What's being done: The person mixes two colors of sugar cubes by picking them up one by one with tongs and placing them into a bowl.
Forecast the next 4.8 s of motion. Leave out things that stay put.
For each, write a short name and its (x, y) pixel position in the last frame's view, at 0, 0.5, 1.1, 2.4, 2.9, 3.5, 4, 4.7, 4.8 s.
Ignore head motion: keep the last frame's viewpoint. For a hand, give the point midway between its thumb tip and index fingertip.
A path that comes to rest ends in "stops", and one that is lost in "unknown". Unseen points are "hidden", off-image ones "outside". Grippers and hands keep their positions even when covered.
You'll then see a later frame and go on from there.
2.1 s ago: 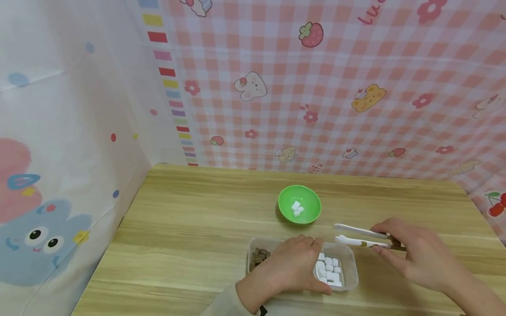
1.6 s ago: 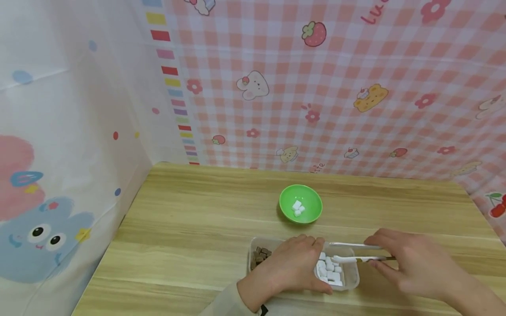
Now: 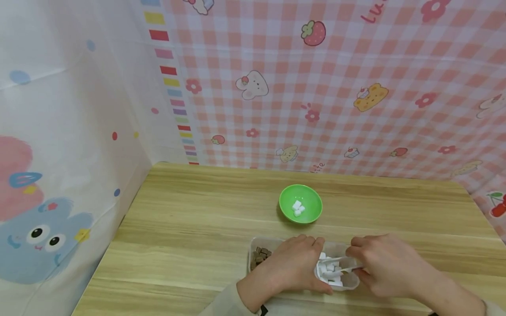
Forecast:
white tongs: (348, 262) (352, 261) (364, 249) (346, 216) (363, 222) (372, 241) (366, 252) (353, 258) (353, 258)
white sugar cube: (327, 262) (326, 265) (331, 249) (304, 212) stops
right hand: (353, 263) (355, 262) (362, 249) (342, 217) (359, 224) (363, 240) (362, 249) (360, 258) (360, 258)

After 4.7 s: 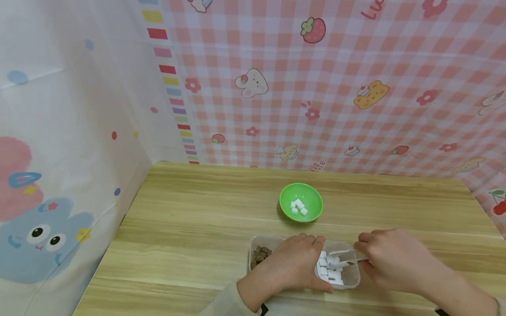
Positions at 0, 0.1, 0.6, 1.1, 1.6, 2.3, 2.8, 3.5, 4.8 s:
white tongs: (354, 256) (353, 256) (349, 259) (347, 261) (347, 261) (347, 261) (347, 262) (365, 248) (341, 207)
white sugar cube: (330, 266) (330, 266) (330, 266) (330, 266) (330, 266) (330, 266) (331, 266) (333, 248) (299, 208)
right hand: (361, 256) (360, 256) (358, 258) (359, 261) (359, 261) (360, 262) (359, 263) (359, 246) (338, 209)

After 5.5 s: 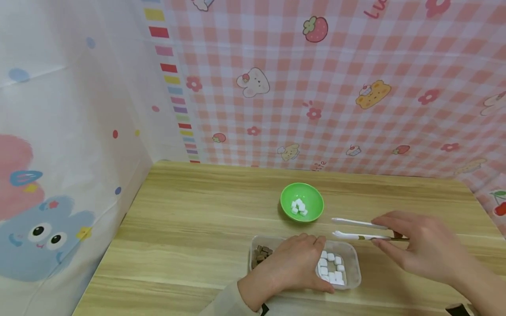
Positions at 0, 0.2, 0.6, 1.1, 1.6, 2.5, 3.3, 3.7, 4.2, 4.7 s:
white tongs: (368, 231) (368, 243) (361, 250) (350, 255) (347, 256) (344, 255) (342, 259) (351, 255) (359, 245) (348, 211)
white sugar cube: (330, 257) (330, 257) (330, 257) (330, 257) (330, 257) (330, 257) (332, 260) (332, 257) (328, 246) (317, 205)
right hand: (364, 230) (365, 240) (360, 250) (361, 257) (358, 259) (356, 255) (356, 260) (360, 257) (354, 243) (348, 212)

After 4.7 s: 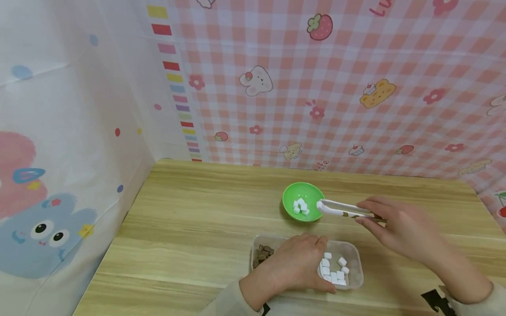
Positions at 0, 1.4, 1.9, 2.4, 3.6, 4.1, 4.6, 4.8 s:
white tongs: (350, 211) (370, 242) (357, 252) (348, 253) (348, 256) (364, 250) (357, 215) (350, 207)
white sugar cube: (319, 205) (301, 207) hidden hidden hidden hidden hidden hidden
white sugar cube: (327, 255) (327, 255) (327, 255) (327, 255) (331, 259) (335, 251) (327, 209) (321, 200)
right hand: (351, 212) (363, 242) (364, 253) (361, 255) (361, 258) (360, 249) (359, 216) (351, 208)

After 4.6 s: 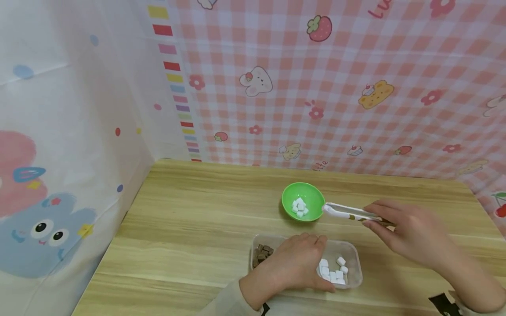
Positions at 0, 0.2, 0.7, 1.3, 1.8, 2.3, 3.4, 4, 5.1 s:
white tongs: (356, 214) (349, 206) (343, 205) (366, 217) (370, 241) (358, 250) (351, 254) (346, 255) (360, 213)
white sugar cube: (326, 208) (320, 199) (305, 216) (305, 216) (305, 216) (305, 216) hidden hidden hidden
white sugar cube: (323, 262) (323, 262) (323, 262) (323, 262) (323, 262) (323, 262) (323, 262) (326, 260) (326, 206)
right hand: (357, 216) (349, 207) (342, 207) (360, 217) (362, 240) (360, 250) (356, 255) (354, 257) (363, 216)

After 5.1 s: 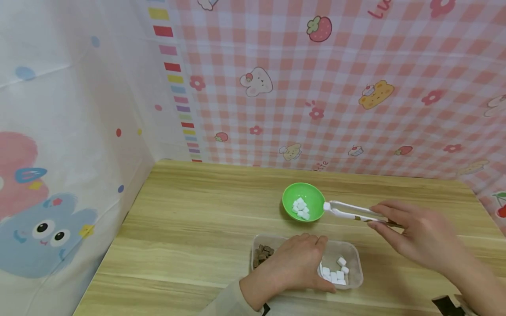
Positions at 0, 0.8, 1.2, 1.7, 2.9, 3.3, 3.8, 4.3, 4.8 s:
white tongs: (361, 213) (340, 199) (355, 208) (374, 234) (349, 258) (351, 256) (347, 260) (347, 259) (353, 258)
white sugar cube: (327, 206) (313, 194) (306, 209) hidden hidden hidden hidden hidden hidden
right hand: (364, 216) (339, 199) (354, 208) (366, 233) (353, 259) stops

